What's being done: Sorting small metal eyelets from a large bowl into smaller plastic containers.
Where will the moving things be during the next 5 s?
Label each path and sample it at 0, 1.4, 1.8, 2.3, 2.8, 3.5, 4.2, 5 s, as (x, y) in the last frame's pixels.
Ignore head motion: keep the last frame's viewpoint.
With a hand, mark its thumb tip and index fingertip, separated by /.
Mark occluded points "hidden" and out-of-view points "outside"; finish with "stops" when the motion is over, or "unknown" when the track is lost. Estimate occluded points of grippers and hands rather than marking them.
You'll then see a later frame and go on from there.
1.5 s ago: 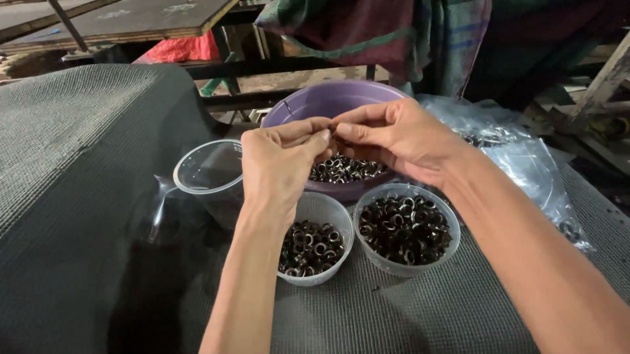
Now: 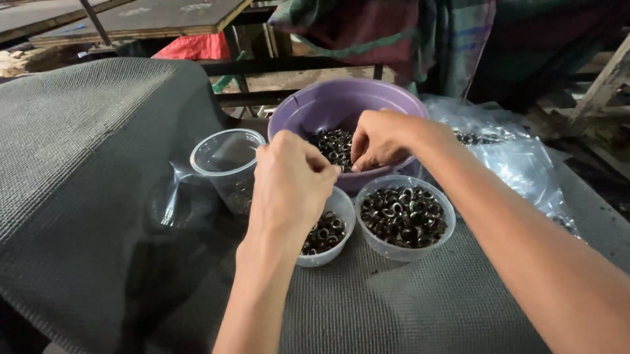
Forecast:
left hand: (332, 170)/(337, 179) (360, 141)/(359, 123) (346, 125)/(352, 123) (304, 156)/(309, 136) (360, 131)/(348, 118) (349, 125)/(350, 119) (344, 126)/(346, 118) (323, 158)/(320, 144)
right hand: (354, 171)/(354, 168) (350, 133)/(355, 126) (361, 126)/(358, 120) (339, 162)/(342, 167) (351, 116)/(351, 116) (352, 122)/(356, 116) (365, 118)/(366, 106) (353, 173)/(349, 164)

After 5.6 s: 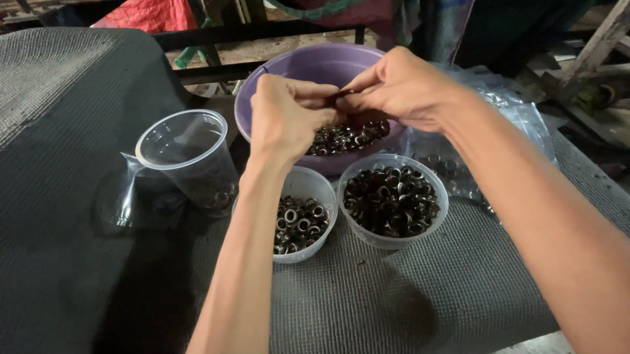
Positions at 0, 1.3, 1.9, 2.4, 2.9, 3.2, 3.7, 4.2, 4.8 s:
handful of metal eyelets: (340, 98) (343, 93) (327, 94) (310, 117) (316, 112) (308, 119) (283, 150) (281, 162) (292, 167)
left hand: (338, 117)/(334, 89) (331, 84)/(330, 78) (296, 75)/(323, 80) (284, 94)/(323, 89) (292, 104)/(311, 92) (273, 106)/(322, 82) (237, 140)/(293, 91) (227, 153)/(284, 100) (242, 152)/(297, 111)
right hand: (336, 109)/(333, 101) (343, 98)/(332, 91) (338, 83)/(328, 75) (332, 81)/(322, 69) (331, 101)/(310, 71) (334, 72)/(317, 53) (347, 103)/(339, 93) (335, 109)/(329, 102) (301, 137)/(301, 142)

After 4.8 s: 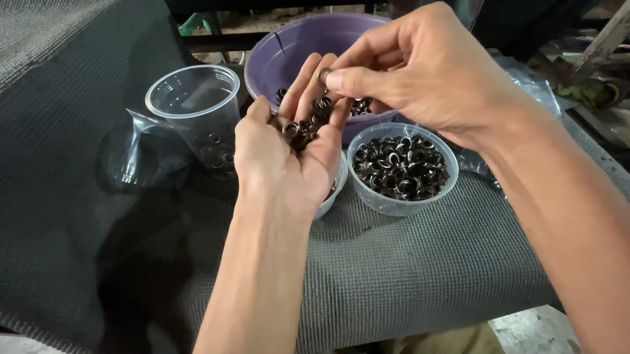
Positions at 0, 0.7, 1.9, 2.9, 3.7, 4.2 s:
handful of metal eyelets: (308, 123) (301, 117) (297, 124) (293, 130) (302, 132) (305, 129)
left hand: (260, 103)/(318, 64) (246, 106)/(306, 50) (239, 104)/(302, 54) (242, 107)/(300, 54) (248, 103)/(310, 52) (249, 101)/(311, 50)
right hand: (324, 84)/(323, 90) (321, 87)/(339, 58) (315, 105)/(321, 96) (394, 147)/(393, 133) (320, 116)/(328, 115) (317, 112)/(321, 96)

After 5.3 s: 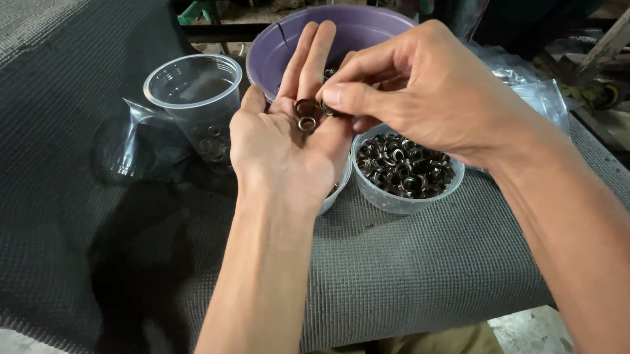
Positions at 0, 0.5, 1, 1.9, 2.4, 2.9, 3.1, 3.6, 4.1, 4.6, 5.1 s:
handful of metal eyelets: hidden hidden hidden hidden hidden hidden (355, 80) (366, 59) (363, 50) stops
left hand: (253, 85)/(316, 29) (251, 81)/(316, 31) (228, 37)/(303, 32) (297, 95)/(312, 98) (312, 105)/(316, 77) (304, 93)/(312, 82) (305, 92)/(316, 75) (361, 41)/(356, 38) (350, 38)/(347, 38) (210, 95)/(193, 86) outside
right hand: (321, 98)/(307, 107) (304, 131)/(300, 123) (314, 105)/(317, 98) (348, 92)/(346, 78) (354, 97)/(336, 107) (343, 94)/(336, 106) (345, 76)/(341, 76) (357, 39)/(352, 46) stops

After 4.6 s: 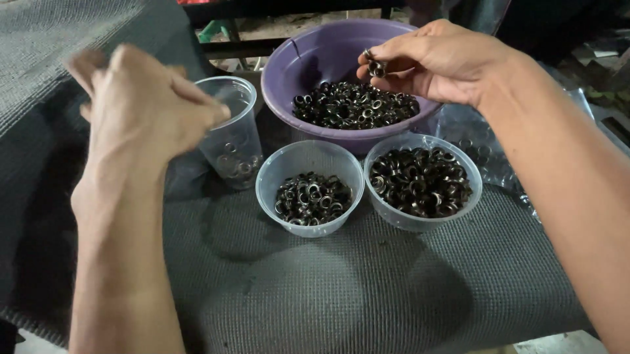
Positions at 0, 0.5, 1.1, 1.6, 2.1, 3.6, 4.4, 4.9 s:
handful of metal eyelets: (375, 65) (371, 65) (344, 89) (338, 88) (338, 128) (338, 140) (349, 138) (357, 149)
left hand: (225, 117)/(209, 110) (315, 17)/(331, 26) (301, 77)/(336, 64) (276, 73)/(349, 40) (273, 110)/(353, 77) (275, 114)/(356, 70) (288, 109)/(366, 70) (292, 112)/(369, 71)
right hand: (372, 56)/(361, 64) (370, 56)/(363, 65) (353, 47)/(340, 38) (357, 84)/(349, 71) (332, 150)/(337, 129) (394, 157)/(405, 135) (374, 126)/(353, 118) (375, 140)/(349, 141)

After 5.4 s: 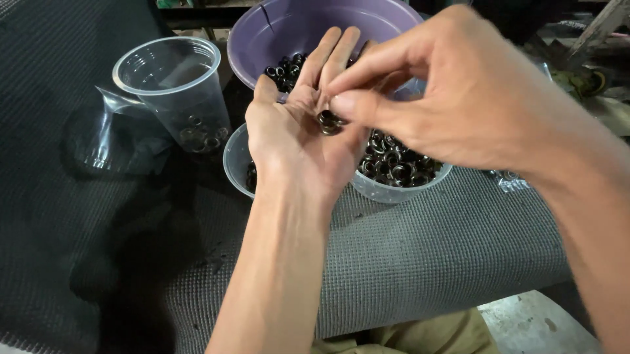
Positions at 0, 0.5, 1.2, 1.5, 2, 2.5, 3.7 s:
small metal eyelet: hidden hidden (420, 111) (418, 131) (399, 104) (404, 108) hidden
left hand: (262, 78)/(338, 33) (283, 39)/(357, 28) (362, 49)/(367, 39) (362, 87)/(356, 70) (406, 114)/(402, 102) (397, 119)/(402, 99) (429, 104)/(374, 140)
right hand: (339, 104)/(320, 94) (339, 100)/(315, 93) (420, 127)/(403, 97) (420, 140)/(405, 115) (412, 106)/(401, 89) (407, 96)/(405, 92) (390, 90)/(396, 96)

